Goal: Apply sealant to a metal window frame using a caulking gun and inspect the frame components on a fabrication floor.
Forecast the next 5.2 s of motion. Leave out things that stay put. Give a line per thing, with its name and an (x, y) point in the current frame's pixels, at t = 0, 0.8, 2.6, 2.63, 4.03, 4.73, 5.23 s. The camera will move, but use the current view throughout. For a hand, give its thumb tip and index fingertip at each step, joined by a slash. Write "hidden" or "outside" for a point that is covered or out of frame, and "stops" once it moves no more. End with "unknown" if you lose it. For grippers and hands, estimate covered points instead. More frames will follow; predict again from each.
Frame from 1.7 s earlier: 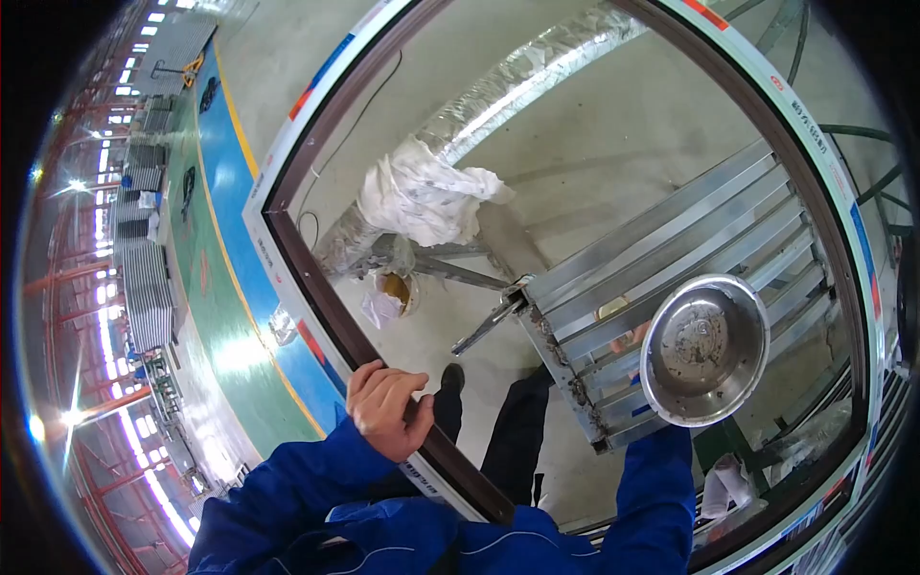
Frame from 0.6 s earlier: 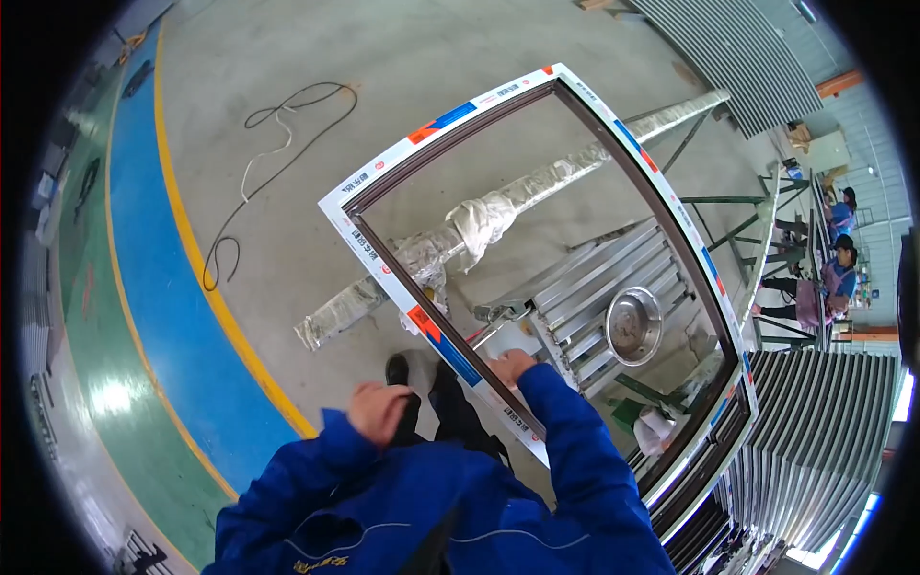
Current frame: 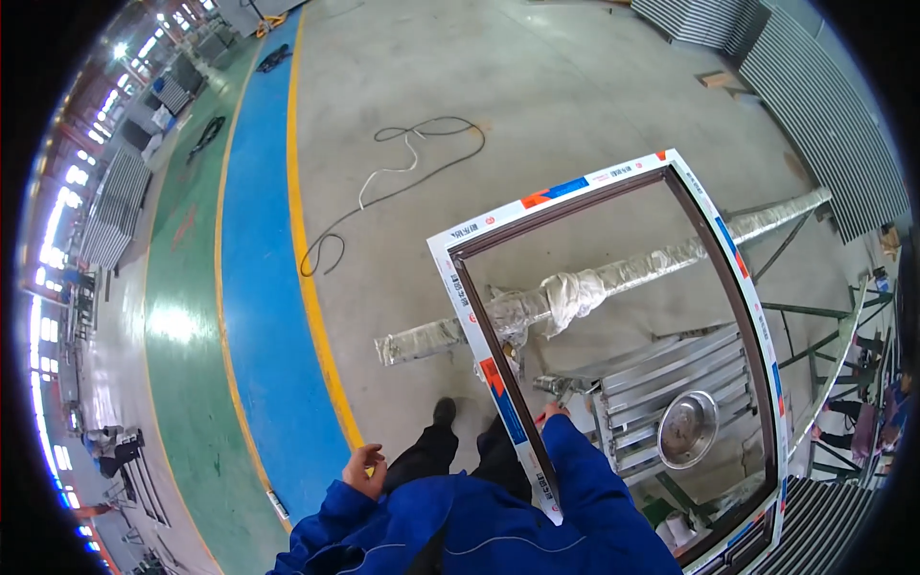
caulking gun with red trigger and sealant cartridge: (553, 385) (640, 464) (599, 457) (604, 458) (548, 321) stops
left hand: (380, 466)/(374, 450) (499, 417)/(510, 402) (469, 427)/(479, 414) (453, 424)/(462, 413) (333, 442)/(327, 436) (342, 443)/(339, 438) (344, 444)/(340, 438)
right hand: (536, 408)/(535, 413) (626, 540)/(637, 505) (600, 534)/(609, 496) (603, 532)/(612, 495) (552, 379)/(537, 358) (551, 374)/(541, 366) (553, 373)/(542, 366)

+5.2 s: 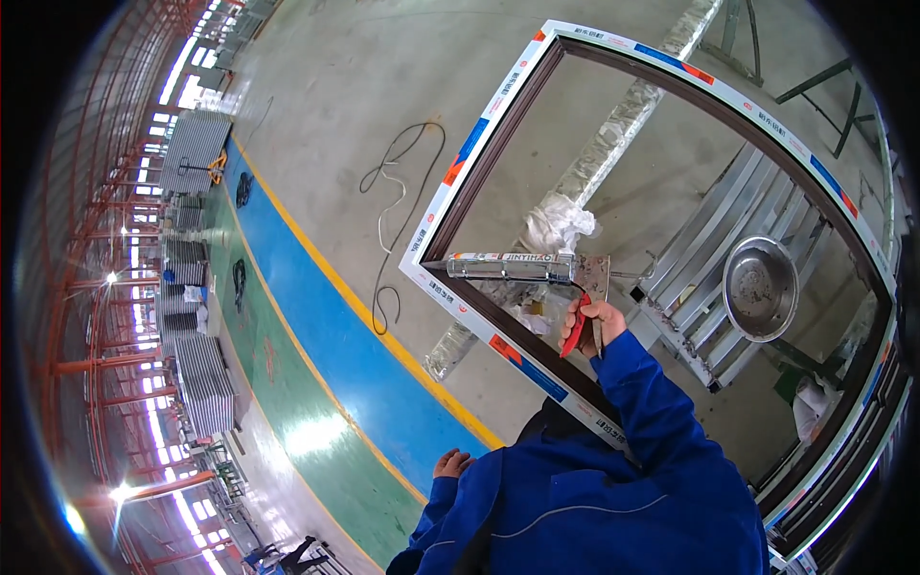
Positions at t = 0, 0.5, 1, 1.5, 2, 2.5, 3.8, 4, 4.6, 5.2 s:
caulking gun with red trigger and sealant cartridge: (535, 269) (536, 268) (533, 267) (533, 267) (534, 267) (537, 268) (528, 261) (527, 259) (507, 258) (485, 296)
left hand: (456, 452)/(453, 448) (457, 451)/(454, 447) (455, 450)/(453, 446) (456, 449)/(453, 445) (456, 449)/(453, 444) (457, 448)/(453, 444) (460, 446)/(458, 442) (463, 446)/(460, 441) (463, 436)/(461, 431) (429, 367)/(425, 357)
right hand: (587, 309)/(573, 307) (588, 308)/(574, 307) (583, 309)/(572, 307) (584, 307)/(572, 306) (585, 306)/(573, 306) (587, 308)/(576, 307) (575, 310)/(566, 311) (574, 307)/(564, 307) (547, 309)/(543, 310) (508, 368)/(511, 356)

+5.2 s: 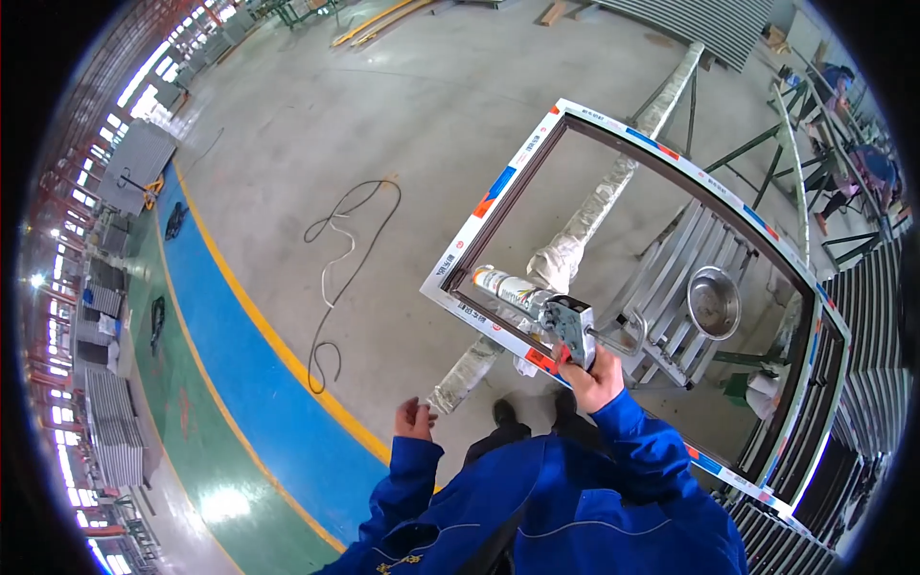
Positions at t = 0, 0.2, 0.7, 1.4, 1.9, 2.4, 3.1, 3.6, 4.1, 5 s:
caulking gun with red trigger and sealant cartridge: (539, 305) (597, 272) (625, 200) (610, 183) (611, 182) (610, 182) (612, 184) (614, 185) (614, 181) (628, 136)
left hand: (423, 407)/(415, 399) (459, 365)/(453, 352) (532, 327)/(524, 315) (525, 331)/(519, 324) (524, 331)/(519, 326) (525, 330)/(519, 328) (523, 331)/(517, 328) (523, 331)/(517, 327) (523, 332)/(518, 327) (532, 332)/(523, 327)
right hand: (563, 366)/(564, 356) (614, 345)/(612, 322) (627, 245)/(623, 238) (605, 213)/(599, 209) (611, 211)/(599, 211) (610, 210)/(600, 211) (608, 212)/(599, 211) (612, 212)/(602, 213) (612, 210)/(604, 210) (632, 158)/(629, 162)

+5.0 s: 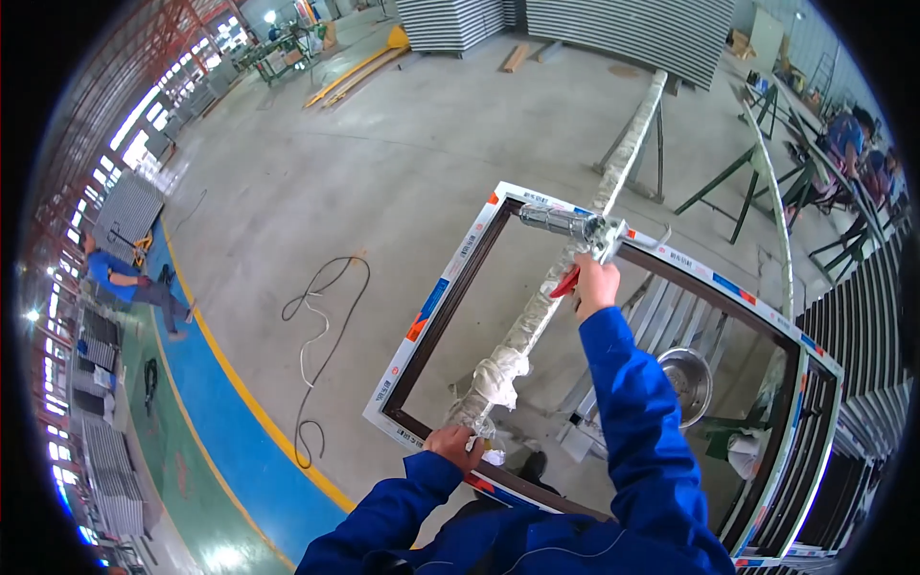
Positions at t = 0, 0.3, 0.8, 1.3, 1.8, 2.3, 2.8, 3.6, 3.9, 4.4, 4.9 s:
caulking gun with red trigger and sealant cartridge: (575, 227) (574, 198) (655, 494) (670, 513) (655, 532) (680, 503) (679, 492) (685, 494) (691, 498) (690, 502) (688, 506)
left hand: (481, 442)/(472, 437) (490, 437)/(479, 432) (520, 461)/(514, 440) (616, 550)/(642, 526) (560, 557)/(593, 535) (587, 510)/(616, 492) (618, 497)/(631, 489) (642, 491)/(652, 492) (650, 493)/(660, 495) (653, 495)/(656, 499) (650, 496)/(641, 504)
right hand: (580, 254)/(578, 257) (579, 222)/(589, 232) (632, 557)/(639, 538) outside/(615, 565) (735, 523)/(721, 507) (741, 520)/(740, 502) (732, 512)/(733, 503) outside outside outside outside

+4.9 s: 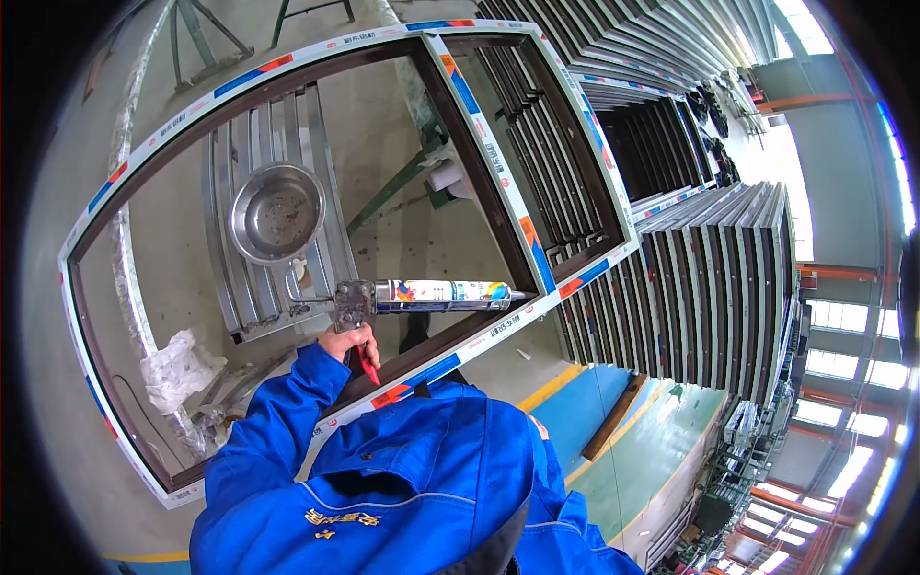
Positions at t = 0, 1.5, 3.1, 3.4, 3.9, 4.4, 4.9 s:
caulking gun with red trigger and sealant cartridge: (414, 296) (401, 299) (403, 288) (425, 284) (477, 248) (364, 213) (294, 157)
left hand: (356, 333)/(361, 346) (350, 340)/(355, 345) (356, 334)/(356, 339) (377, 325)/(373, 330) (428, 279)/(404, 286) (291, 303)/(290, 280) (306, 227)/(303, 209)
right hand: (528, 429)/(522, 429) (514, 409)/(508, 409) (509, 409)/(505, 408) (509, 405)/(505, 407) (507, 400)/(503, 401) (571, 332)/(568, 331) (461, 164)/(482, 159)

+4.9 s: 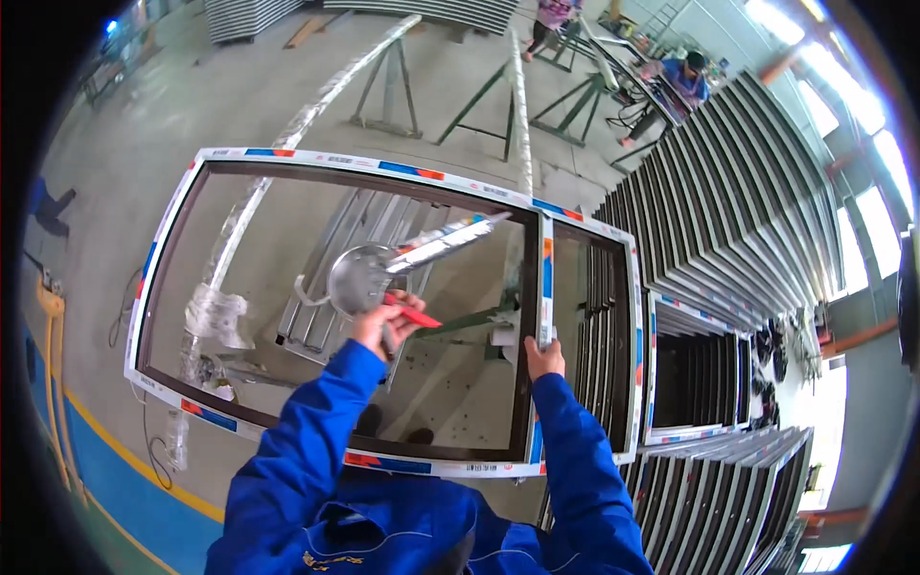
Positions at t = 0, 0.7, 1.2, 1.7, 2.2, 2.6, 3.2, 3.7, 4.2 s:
caulking gun with red trigger and sealant cartridge: (417, 256) (456, 247) (456, 250) (454, 248) (452, 253) (451, 253) (448, 244) (451, 239) (471, 206)
left hand: (395, 309)/(400, 295) (446, 288)/(450, 282) (442, 280)/(447, 287) (442, 279)/(447, 286) (442, 282)/(446, 289) (439, 285)/(443, 293) (437, 274)/(442, 283) (440, 270)/(443, 281) (455, 236)/(451, 251)

